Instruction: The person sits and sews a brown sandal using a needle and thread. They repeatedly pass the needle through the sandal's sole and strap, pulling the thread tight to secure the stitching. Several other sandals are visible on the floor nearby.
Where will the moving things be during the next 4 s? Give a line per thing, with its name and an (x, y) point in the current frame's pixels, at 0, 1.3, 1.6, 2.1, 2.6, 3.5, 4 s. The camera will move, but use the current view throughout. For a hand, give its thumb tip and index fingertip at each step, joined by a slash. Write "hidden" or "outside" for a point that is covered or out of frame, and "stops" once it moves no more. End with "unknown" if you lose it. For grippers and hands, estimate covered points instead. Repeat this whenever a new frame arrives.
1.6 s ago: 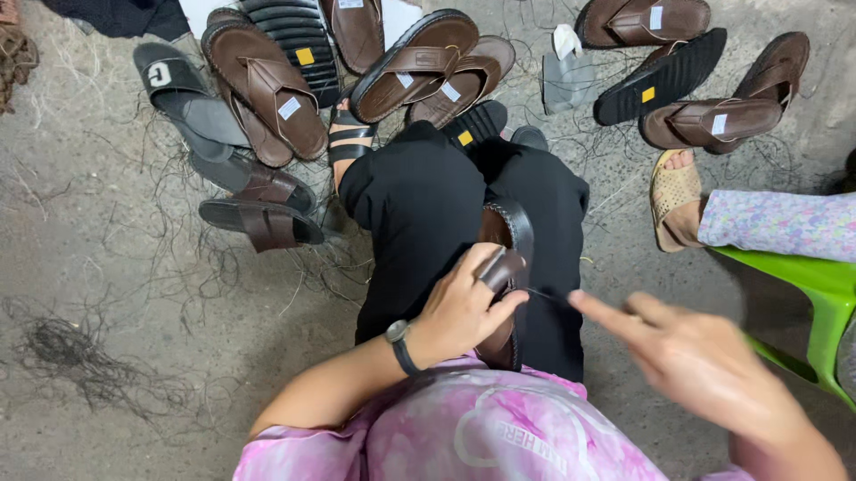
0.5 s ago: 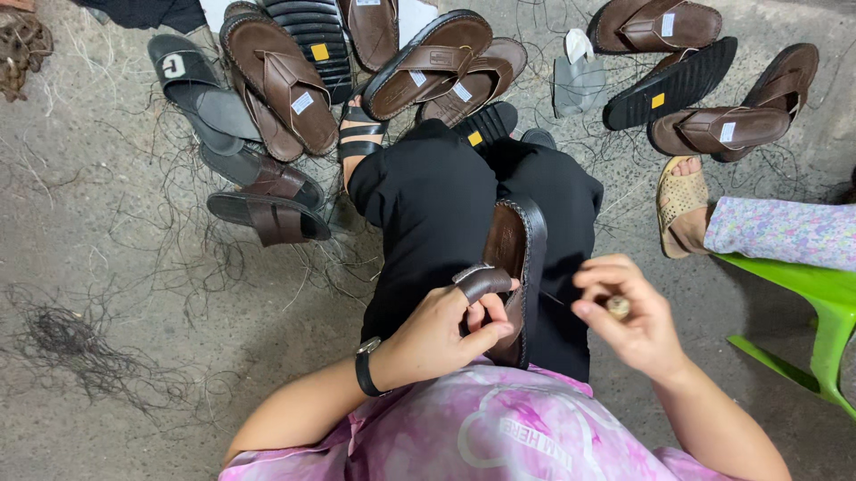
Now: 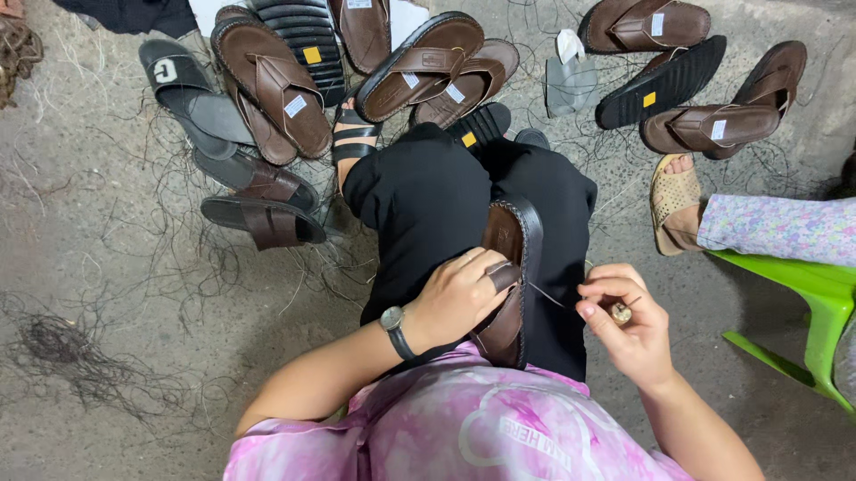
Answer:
wooden-handled sewing awl: (619, 313) hidden (716, 305) (576, 302) (552, 277) (552, 280) (550, 272)
thin dark sewing thread: (547, 295) (562, 293) (461, 242) (456, 236) (449, 229) (453, 227) hidden
left hand: (517, 281)/(503, 281) (501, 289)/(505, 270) (398, 242)/(408, 239) (510, 314)/(489, 318) (417, 175)/(411, 166) (255, 222)/(267, 164) (523, 291)/(508, 252)
right hand: (581, 302)/(584, 288) (658, 310)/(655, 310) (675, 307)/(685, 313) (553, 283)/(549, 278) (522, 270)/(504, 249) (565, 287)/(537, 268) (559, 290)/(538, 263)

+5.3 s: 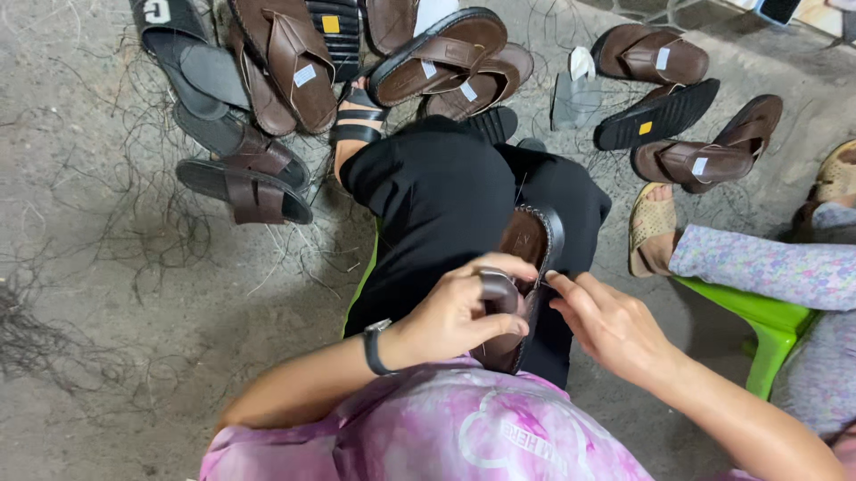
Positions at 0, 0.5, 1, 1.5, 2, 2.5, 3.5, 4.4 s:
wooden-handled sewing awl: (562, 286) (587, 296) (578, 295) (571, 305) (573, 297) (570, 291) (564, 279) (555, 278)
thin dark sewing thread: hidden hidden hidden hidden hidden (554, 274) (515, 285) (442, 207)
left hand: (529, 330)/(520, 312) (554, 311)/(557, 262) (537, 305)/(523, 287) (521, 299)/(524, 241) (534, 282)/(507, 281) (510, 269)/(501, 256) (468, 270)/(521, 243) (511, 281)/(497, 292)
right hand: (557, 300)/(552, 277) (584, 299)/(552, 275) (555, 299)/(545, 300) (537, 295)/(526, 289) (533, 288)/(532, 287) (550, 303)/(569, 247) (578, 292)/(553, 268) (552, 293)/(555, 276)

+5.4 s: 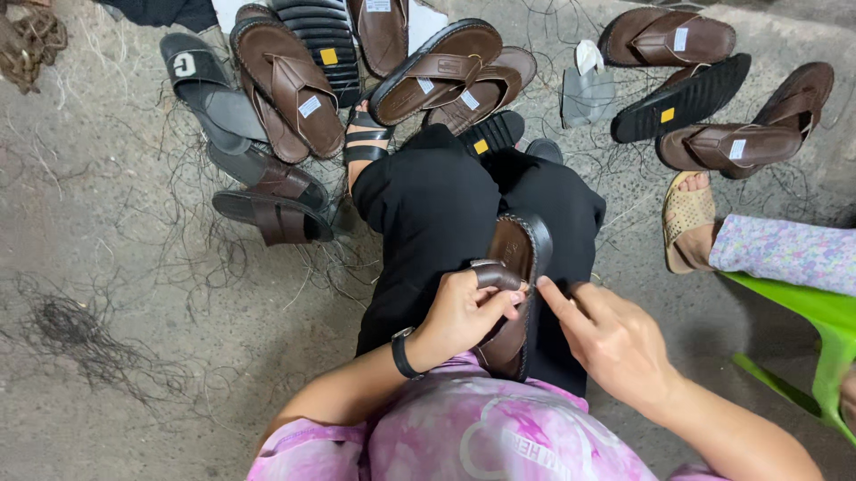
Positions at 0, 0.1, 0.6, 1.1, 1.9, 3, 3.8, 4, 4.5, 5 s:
wooden-handled sewing awl: (567, 297) (582, 308) (560, 304) (576, 298) (563, 310) (731, 321) (568, 294) (572, 283) (567, 291) (570, 298)
thin dark sewing thread: hidden hidden (520, 301) hidden hidden (598, 287) (477, 268) (507, 277) (488, 265) (466, 252)
left hand: (518, 294)/(525, 292) (523, 293)/(528, 288) (520, 316)/(512, 262) (513, 333)/(505, 321) (522, 300)/(516, 278) (459, 284)/(471, 273) (456, 196)/(457, 208) (495, 292)/(484, 275) (507, 241)/(514, 255) (391, 195)/(375, 195)
right hand: (574, 311)/(544, 283) (582, 317)/(545, 282) (558, 321)/(551, 290) (541, 290)/(541, 290) (536, 300)/(530, 298) (723, 318)/(729, 313) (556, 275)/(529, 256) (547, 274)/(527, 251) (558, 272)/(526, 254) (573, 304)/(566, 287)

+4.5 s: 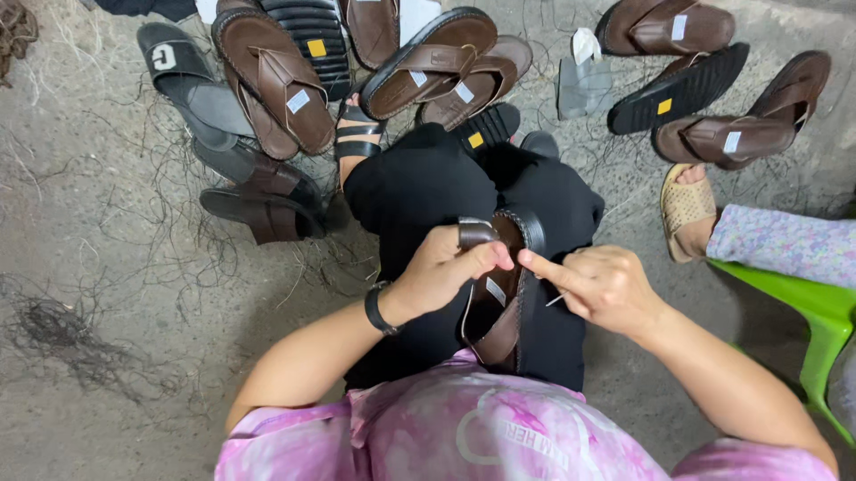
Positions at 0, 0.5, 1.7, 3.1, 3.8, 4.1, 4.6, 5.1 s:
wooden-handled sewing awl: (567, 295) (570, 303) (545, 287) (579, 287) (548, 275) (572, 285) (570, 281) (567, 278)
thin dark sewing thread: (486, 270) (465, 258) hidden hidden hidden hidden hidden (494, 276)
left hand: (506, 247)/(513, 261) (387, 201)/(370, 201) (504, 280)/(506, 261) (516, 297)/(510, 281) (520, 316)/(528, 309) (520, 287)/(528, 245) (550, 297)/(525, 268) (355, 218)/(358, 173)
right hand: (558, 276)/(525, 258) (573, 309)/(566, 292) (539, 295)/(541, 276) (587, 296)/(548, 266) (551, 287)/(543, 270) (570, 294)/(549, 270) (569, 305)/(545, 285) (578, 287)/(543, 262)

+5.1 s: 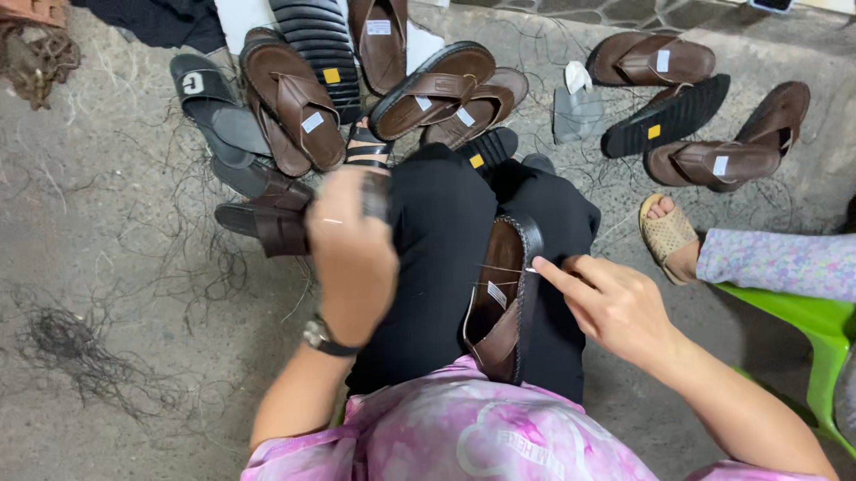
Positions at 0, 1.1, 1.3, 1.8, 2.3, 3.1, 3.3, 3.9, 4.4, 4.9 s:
wooden-handled sewing awl: (562, 277) (544, 267) (551, 265) (588, 265) (575, 268) (555, 272) (568, 276) (553, 278) (544, 274) (547, 280)
thin dark sewing thread: (492, 270) hidden hidden (559, 267) (491, 248) (363, 212) (403, 231) hidden hidden hidden
left hand: (364, 214)/(369, 172) (506, 293)/(522, 290) (515, 271)/(515, 258) (539, 296)/(540, 246) (543, 279)/(547, 226) (448, 253)/(465, 230) (524, 267)/(517, 245) (505, 307)/(508, 303) (510, 286)/(507, 253) (503, 287)/(504, 255)
right hand: (573, 285)/(539, 262) (548, 282)/(549, 266) (555, 277)/(535, 257) (607, 293)/(578, 245) unknown

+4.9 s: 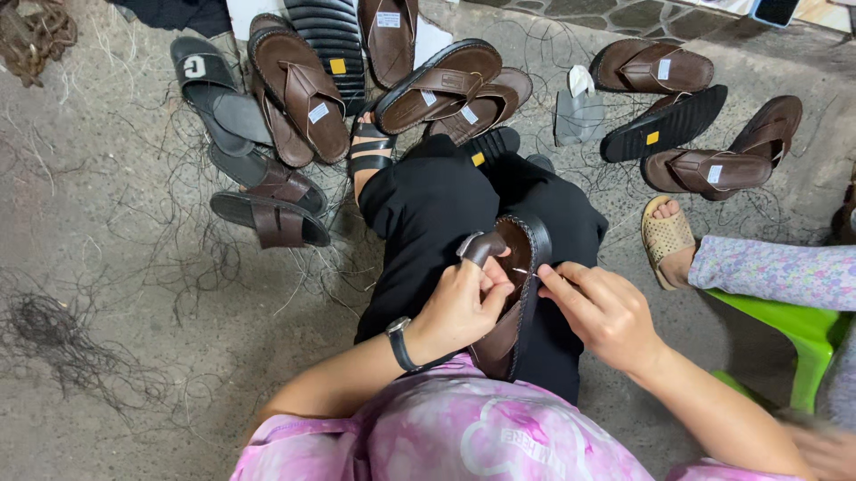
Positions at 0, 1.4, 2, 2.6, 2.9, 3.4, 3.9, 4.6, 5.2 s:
brown sandal with black sole: (512, 297) (509, 293) (503, 289) (511, 289) (510, 291) (513, 297) (501, 297) (494, 318) (485, 310)
wooden-handled sewing awl: (551, 277) (565, 282) (547, 270) (546, 276) (586, 292) (566, 318) (548, 341) (533, 317) (531, 295)
thin dark sewing thread: hidden (406, 227) (395, 230) (488, 261) (535, 276) (500, 265) (461, 252) (459, 366) hidden
left hand: (506, 283)/(508, 251) (506, 277)/(516, 262) (523, 280)/(503, 259) (507, 273)/(502, 269) (537, 279)/(544, 242) (544, 293)/(540, 258) (389, 231)/(392, 225) (500, 325)/(492, 246) (491, 313)/(505, 234)
right hand: (551, 283)/(539, 268) (576, 292)/(544, 267) (552, 278)/(541, 264) (542, 282)/(542, 267) (605, 304)/(565, 268) (637, 355)/(606, 338) (520, 333)/(541, 293) (533, 334)/(520, 303) (528, 301)/(520, 273)

